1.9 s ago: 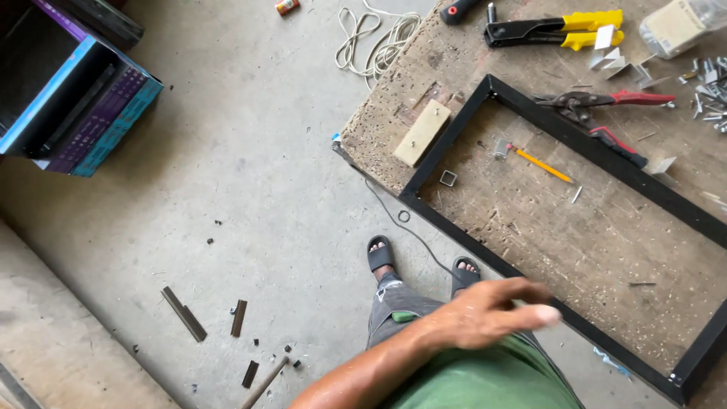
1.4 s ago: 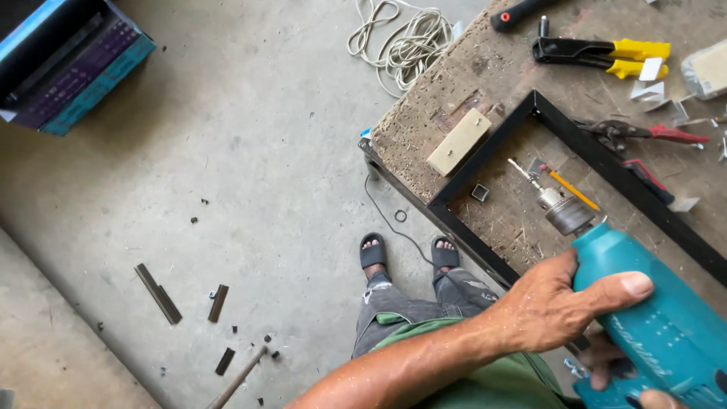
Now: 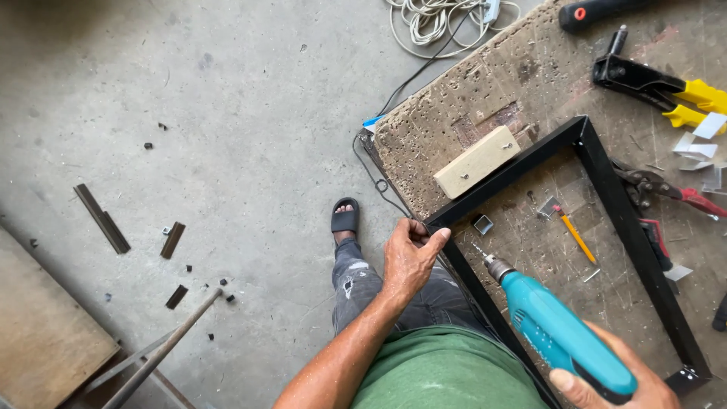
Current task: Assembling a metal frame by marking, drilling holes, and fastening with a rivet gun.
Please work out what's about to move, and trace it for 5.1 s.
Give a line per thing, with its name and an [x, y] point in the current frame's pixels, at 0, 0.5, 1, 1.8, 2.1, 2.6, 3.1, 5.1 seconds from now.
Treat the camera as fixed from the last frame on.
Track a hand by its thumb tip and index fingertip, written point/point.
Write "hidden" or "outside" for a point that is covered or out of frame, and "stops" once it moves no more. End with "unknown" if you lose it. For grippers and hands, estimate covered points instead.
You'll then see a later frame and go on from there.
teal electric drill: [557, 329] [572, 328] [537, 315] [529, 305] [523, 298] [547, 313] [552, 312] hidden
right hand: [556, 369]/[580, 321] [574, 380]/[589, 313] [540, 362]/[569, 302] [527, 347]/[559, 292] [518, 347]/[554, 284] [586, 379]/[580, 290] [603, 364]/[588, 288] unknown

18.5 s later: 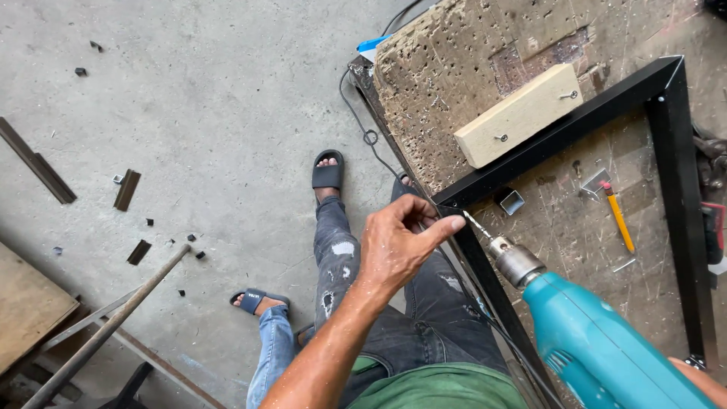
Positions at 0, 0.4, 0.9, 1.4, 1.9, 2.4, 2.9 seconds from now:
teal electric drill: [596, 344] [579, 340] [577, 340] [575, 339] [572, 340] [576, 339] [580, 336]
left hand: [458, 222]/[433, 219] [457, 214]/[435, 226] [458, 214]/[435, 225] [457, 213]/[435, 223] [457, 213]/[435, 225] [466, 241]/[439, 234] [465, 242]/[441, 236]
right hand: [700, 360]/[678, 331] [662, 406]/[642, 346] outside/[642, 344] outside/[642, 343] [642, 408]/[634, 333] [646, 405]/[636, 322] [657, 405]/[646, 315]

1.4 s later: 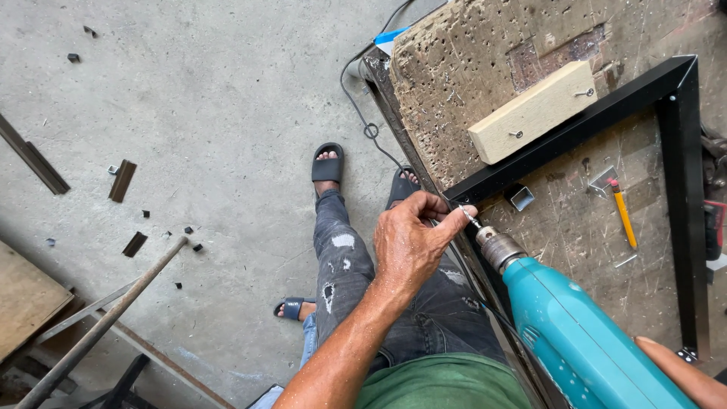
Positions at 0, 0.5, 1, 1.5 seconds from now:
left hand: [469, 210]/[445, 219] [469, 209]/[445, 221] [476, 237]/[448, 230] [475, 238]/[450, 232]
right hand: outside/[640, 338] [643, 401]/[635, 328] [648, 398]/[639, 318] [660, 398]/[650, 311]

